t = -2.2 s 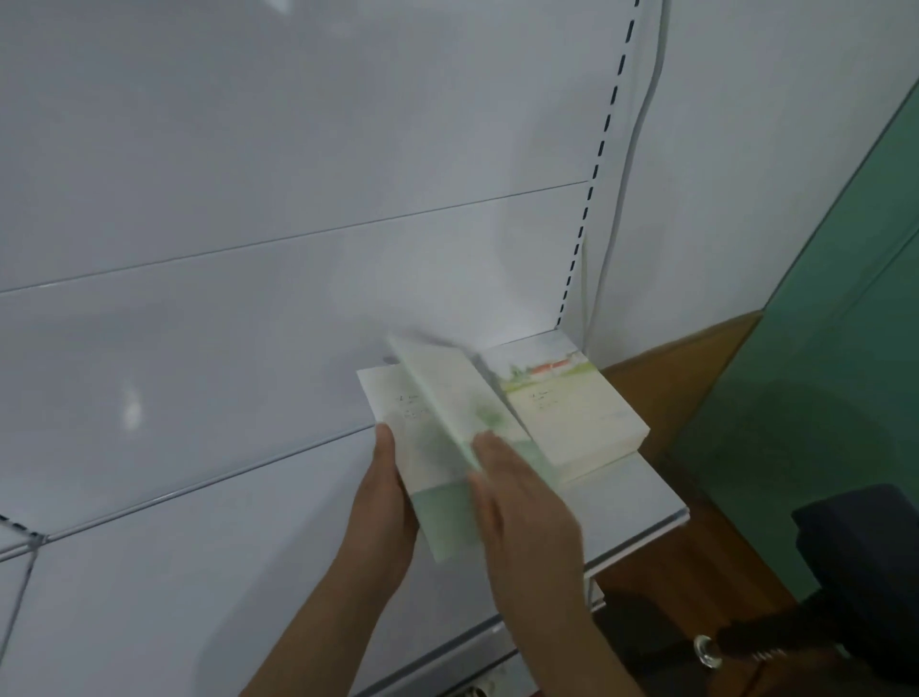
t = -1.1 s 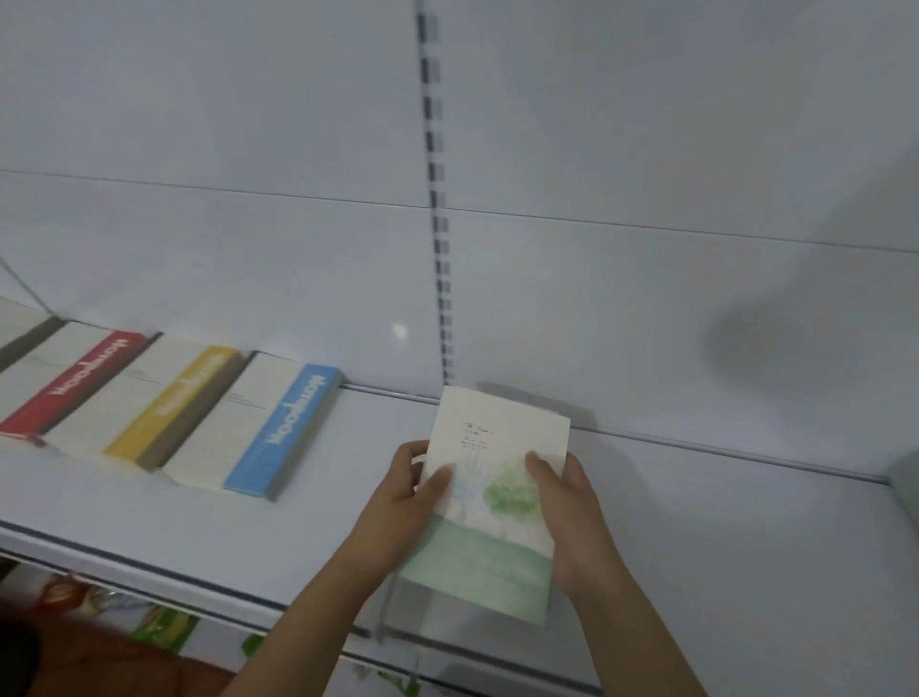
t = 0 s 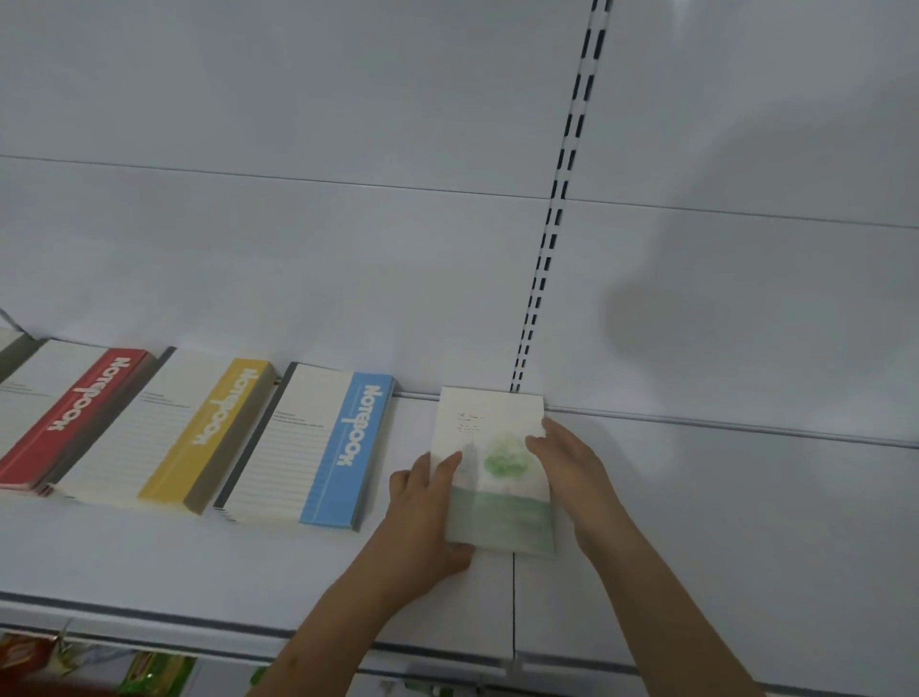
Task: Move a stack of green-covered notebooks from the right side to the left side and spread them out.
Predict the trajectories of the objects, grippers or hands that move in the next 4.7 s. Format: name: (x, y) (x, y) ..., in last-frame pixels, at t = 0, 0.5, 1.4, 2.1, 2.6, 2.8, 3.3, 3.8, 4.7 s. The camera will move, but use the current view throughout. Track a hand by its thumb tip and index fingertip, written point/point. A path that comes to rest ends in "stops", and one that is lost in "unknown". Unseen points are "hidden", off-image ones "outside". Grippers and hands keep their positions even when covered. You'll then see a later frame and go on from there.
cream red-roof house notebooks: outside outside outside (914, 473) outside outside (812, 529) (645, 494) (643, 488)
left hand: (473, 536)/(462, 443) (467, 540)/(457, 445) outside outside outside outside (847, 510)/(838, 500) (663, 571)/(591, 462) (643, 556)/(612, 463)
right hand: (523, 434)/(535, 415) (507, 426)/(527, 411) outside outside outside outside (898, 482)/(873, 480) (693, 448)/(692, 460) (689, 463)/(679, 440)

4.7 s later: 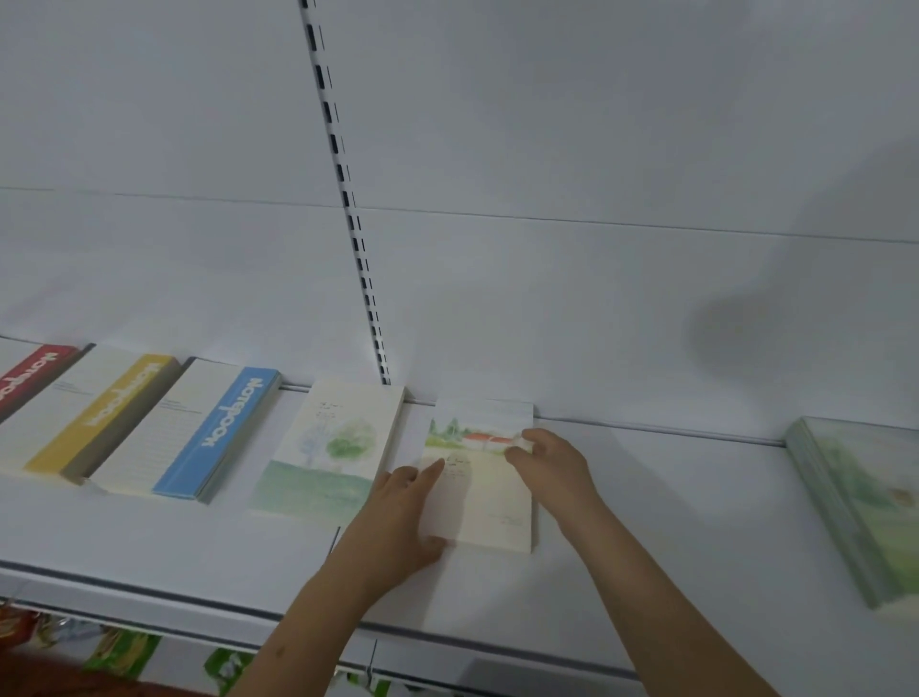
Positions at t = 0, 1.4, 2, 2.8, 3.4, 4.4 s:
green meadow-cover notebooks: (869, 503) (890, 511) (665, 498) (650, 493) (622, 502) (629, 493)
left hand: (453, 533)/(442, 448) (812, 505)/(810, 509) (684, 469)/(695, 464) (670, 487)/(673, 467) (632, 483)/(598, 469) (615, 462)/(593, 434)
right hand: (513, 450)/(521, 430) (905, 540)/(885, 527) (886, 550)/outside (690, 605)/(759, 487) (640, 583)/(695, 487) (654, 565)/(698, 495)

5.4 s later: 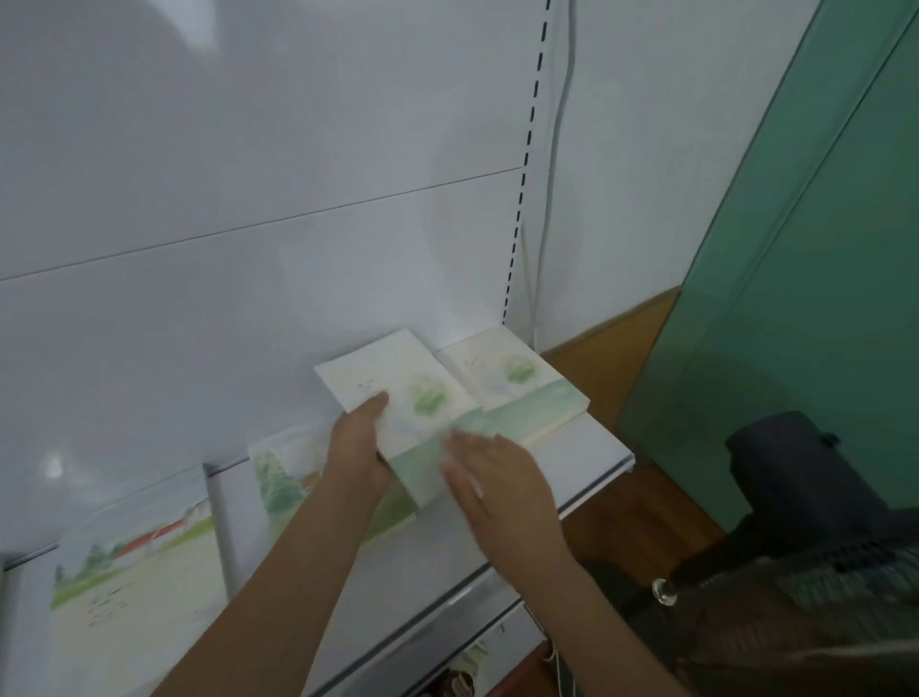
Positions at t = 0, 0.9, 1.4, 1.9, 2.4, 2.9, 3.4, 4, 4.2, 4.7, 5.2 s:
green tree-cover notebooks: (406, 412) (379, 440) (159, 544) outside outside outside stops
cream red-roof house notebooks: hidden (494, 380) (494, 380) (494, 380) (494, 380) (494, 380) (494, 380) (511, 396) (517, 400) (444, 395) (402, 430)
left hand: (392, 399)/(401, 392) (356, 429)/(359, 416) (71, 536)/(94, 521) outside outside outside (324, 428)/(351, 428) (456, 382)/(459, 392) (463, 386)/(472, 397) (428, 381)/(432, 368) (360, 398)/(376, 393)
right hand: (447, 457)/(443, 439) (389, 494)/(403, 462) (192, 641)/(245, 507) outside outside outside (459, 482)/(512, 439) (494, 493)/(510, 469) (493, 446)/(532, 409) (494, 428)/(494, 408) (519, 391)/(523, 407)

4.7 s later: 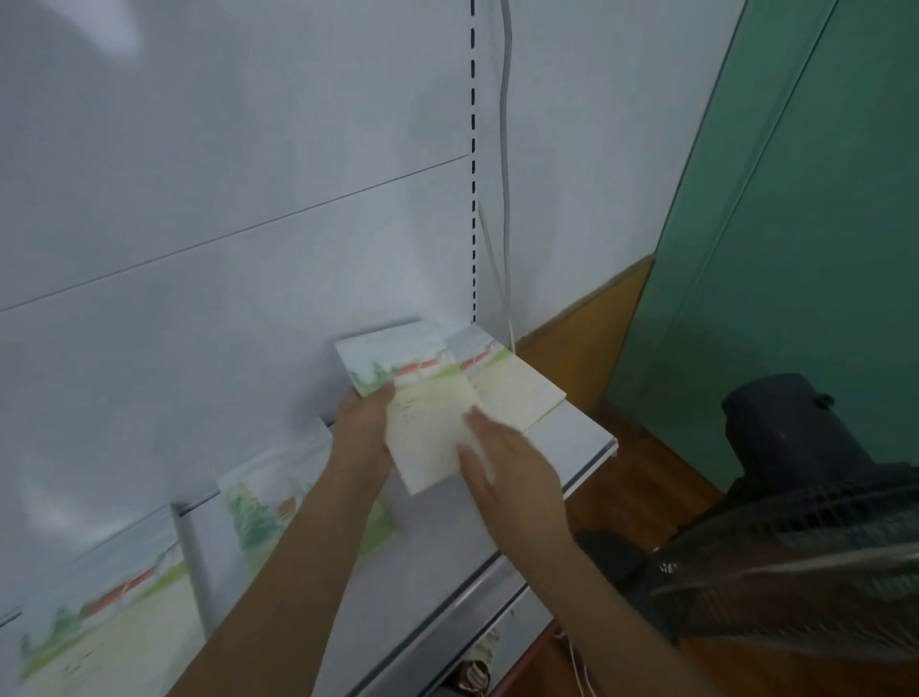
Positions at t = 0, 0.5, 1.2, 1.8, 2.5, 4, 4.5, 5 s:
cream red-roof house notebooks: (416, 402) (378, 443) (337, 479) (133, 644) (138, 635) (101, 649) stops
green meadow-cover notebook: hidden hidden (492, 375) (492, 375) (492, 375) (492, 375) (495, 374) (381, 435)
left hand: (397, 391)/(400, 376) (325, 419)/(344, 410) (265, 482)/(279, 469) outside outside/(1, 667) (387, 526)/(376, 471) (444, 439)/(449, 432) (383, 450)/(375, 424)
right hand: (465, 437)/(466, 413) (491, 392)/(498, 405) (346, 413)/(385, 374) (125, 523)/(164, 498) (108, 541)/(175, 499) (425, 374)/(458, 342) (480, 392)/(491, 389) (428, 413)/(432, 383)

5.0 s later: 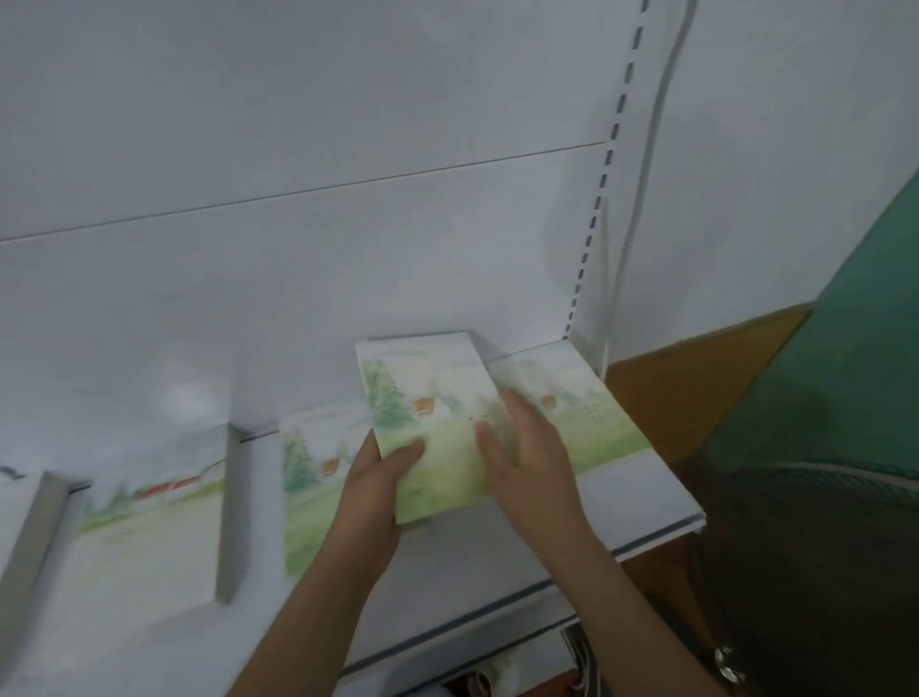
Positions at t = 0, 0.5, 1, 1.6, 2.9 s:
green meadow-cover notebook: (434, 424) (378, 435) (405, 433) (369, 514) hidden
green meadow-cover notebook: (572, 407) (572, 407) (540, 330) (434, 460) (341, 472)
left hand: (424, 444)/(424, 414) (342, 467)/(331, 426) (378, 460)/(362, 420) (393, 475)/(398, 451) (343, 561)/(296, 465)
right hand: (480, 419)/(494, 387) (439, 401)/(445, 375) (571, 382)/(558, 399) (445, 420)/(453, 371) (345, 442)/(367, 404)

